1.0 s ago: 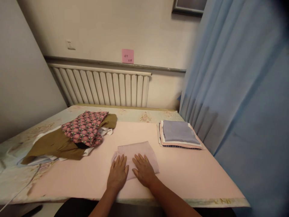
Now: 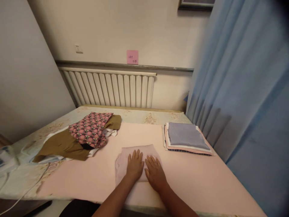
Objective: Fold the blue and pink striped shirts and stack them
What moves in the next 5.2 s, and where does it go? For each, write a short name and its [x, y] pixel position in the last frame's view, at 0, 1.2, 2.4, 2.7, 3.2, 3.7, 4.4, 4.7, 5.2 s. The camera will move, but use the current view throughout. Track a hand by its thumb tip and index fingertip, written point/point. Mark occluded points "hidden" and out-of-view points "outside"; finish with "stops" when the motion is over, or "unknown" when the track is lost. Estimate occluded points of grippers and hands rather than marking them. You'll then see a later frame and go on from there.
left hand: [141, 161]/[142, 153] [116, 154]/[119, 153] [119, 159]/[120, 157] [120, 153]/[122, 156] [122, 156]/[125, 151] stops

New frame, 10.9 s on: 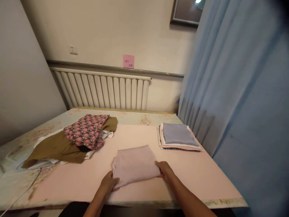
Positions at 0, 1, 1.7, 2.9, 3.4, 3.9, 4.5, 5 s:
pale pink striped shirt: [135, 165] [140, 158] [177, 129] [179, 136] stops
left hand: [120, 177]/[118, 173] [133, 152]/[134, 147] [169, 126]/[169, 122] [165, 133]/[159, 130] [143, 149]/[141, 150] [102, 149]/[101, 149] [104, 161]/[107, 160] [109, 154]/[112, 155]

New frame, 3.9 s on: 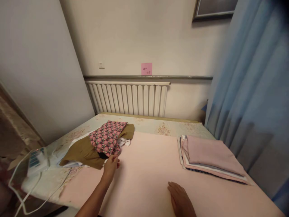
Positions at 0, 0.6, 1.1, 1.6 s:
left hand: [119, 158]/[118, 157] [120, 170]/[124, 169] [125, 164]/[129, 164] [125, 166]/[129, 164]
right hand: [173, 196]/[168, 189] [167, 178]/[164, 177] [128, 129]/[130, 128] unknown

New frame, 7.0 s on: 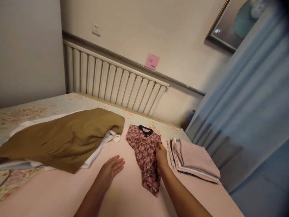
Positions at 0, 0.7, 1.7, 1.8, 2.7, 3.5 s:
pink floral blouse with black collar: hidden [138, 161] [141, 164] [141, 163] [148, 181] [148, 181]
left hand: [117, 158]/[119, 157] [112, 154]/[111, 150] [120, 161]/[121, 156] [120, 161]/[120, 156] [106, 190]/[102, 183] outside/[109, 213]

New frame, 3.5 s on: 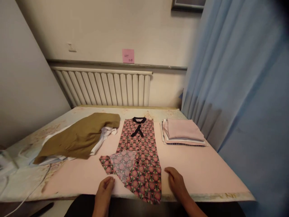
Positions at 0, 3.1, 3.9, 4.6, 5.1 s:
pink floral blouse with black collar: [137, 156] [136, 164] [134, 164] stops
left hand: [114, 179]/[112, 177] [131, 205]/[131, 199] [138, 203]/[137, 200] [141, 203]/[141, 198] [140, 204]/[139, 200]
right hand: [171, 176]/[165, 171] [166, 184]/[163, 182] [154, 199]/[150, 192] [155, 190]/[149, 188] [161, 176]/[160, 175]

